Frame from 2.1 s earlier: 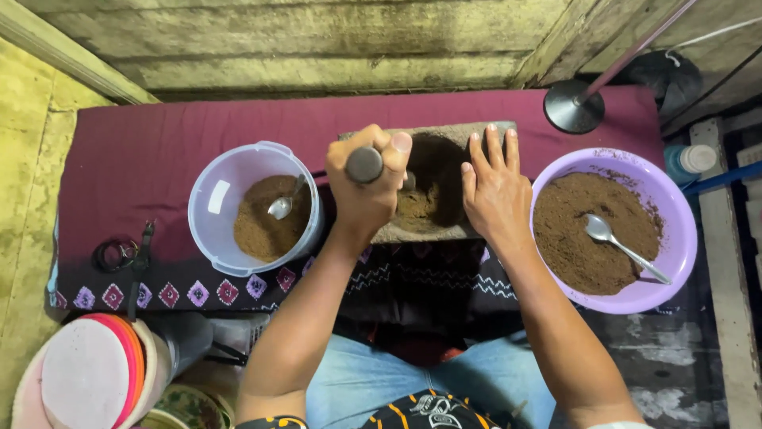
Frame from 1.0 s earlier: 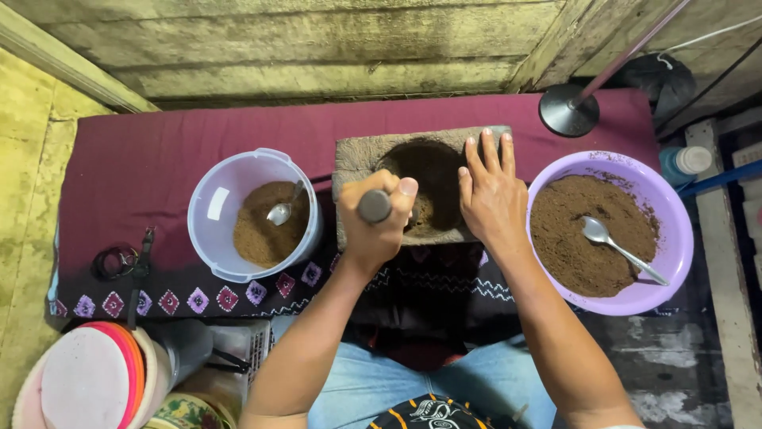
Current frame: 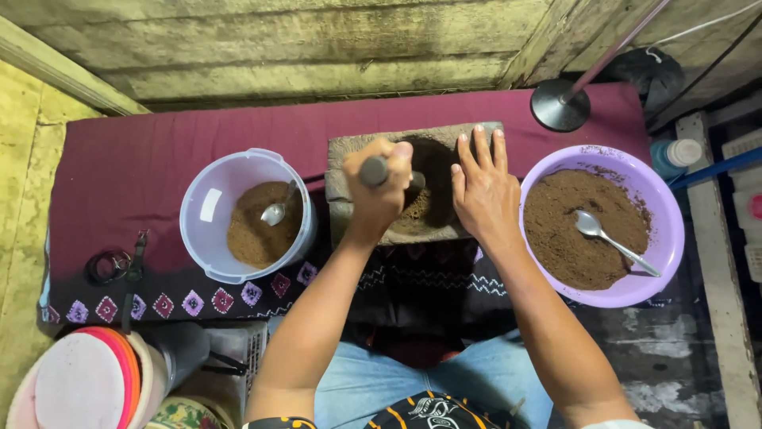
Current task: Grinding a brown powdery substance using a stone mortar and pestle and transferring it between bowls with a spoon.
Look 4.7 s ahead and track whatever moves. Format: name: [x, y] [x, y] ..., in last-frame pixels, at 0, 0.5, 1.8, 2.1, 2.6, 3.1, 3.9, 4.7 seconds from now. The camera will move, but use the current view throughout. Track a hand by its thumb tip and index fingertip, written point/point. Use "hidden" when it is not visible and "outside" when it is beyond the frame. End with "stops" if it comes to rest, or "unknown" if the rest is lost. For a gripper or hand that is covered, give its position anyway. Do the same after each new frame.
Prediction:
dark grey pestle: [393, 176] [371, 213] [397, 181] [396, 177] [433, 199] [410, 205] [428, 188] [432, 219]
left hand: [405, 148]/[407, 178] [394, 181]/[382, 217] [433, 138]/[414, 177] [422, 138]/[409, 170] [372, 141]/[360, 112] [351, 144]/[360, 128] stops
right hand: [455, 168]/[460, 138] [453, 173]/[459, 142] [457, 177]/[462, 142] [458, 175]/[464, 143] [437, 163]/[444, 184] [399, 183]/[411, 209] [431, 153]/[442, 181] [442, 199]/[457, 223]

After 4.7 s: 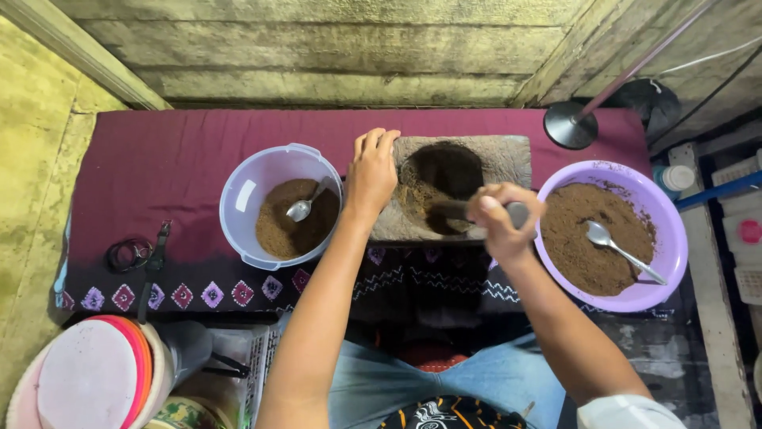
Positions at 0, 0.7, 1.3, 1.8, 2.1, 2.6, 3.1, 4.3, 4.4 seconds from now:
dark grey pestle: [476, 212] [490, 181] [483, 209] [463, 198] [488, 194] [453, 195] [472, 197] [456, 190] [468, 184]
right hand: [488, 193]/[498, 217] [510, 156]/[511, 184] [494, 186]/[500, 209] [462, 172]/[465, 202] [501, 168]/[508, 192] [456, 169]/[463, 196] [481, 172]/[489, 197] [457, 163]/[462, 187] [484, 155]/[492, 177]

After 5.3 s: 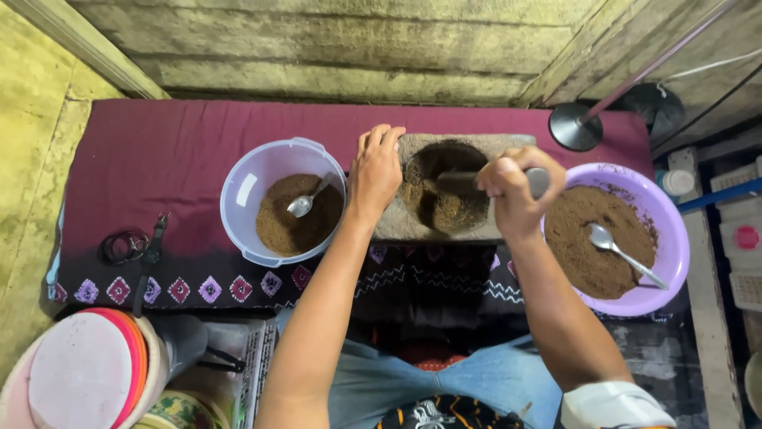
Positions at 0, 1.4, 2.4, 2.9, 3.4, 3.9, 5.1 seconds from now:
dark grey pestle: [488, 182] [494, 194] [486, 194] [491, 189] [492, 184] [460, 201] [446, 184]
left hand: [391, 149]/[402, 134] [393, 148]/[403, 133] [391, 147]/[404, 132] [392, 147]/[404, 132] [394, 146]/[406, 132] [492, 183]/[476, 146] [469, 144]/[457, 179]
right hand: [498, 158]/[504, 187] [503, 167]/[506, 193] [499, 162]/[504, 190] [502, 159]/[504, 190] [492, 147]/[494, 176] [498, 133]/[494, 105] [495, 182]/[495, 146]

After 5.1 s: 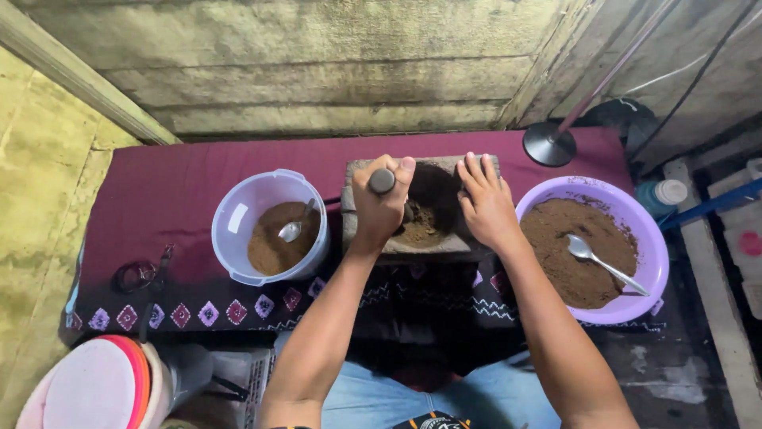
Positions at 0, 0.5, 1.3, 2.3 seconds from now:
dark grey pestle: [393, 197] [401, 184] [411, 188] [405, 193]
left hand: [409, 161]/[403, 192] [417, 141]/[412, 174] [434, 148]/[422, 179] [427, 162]/[405, 196]

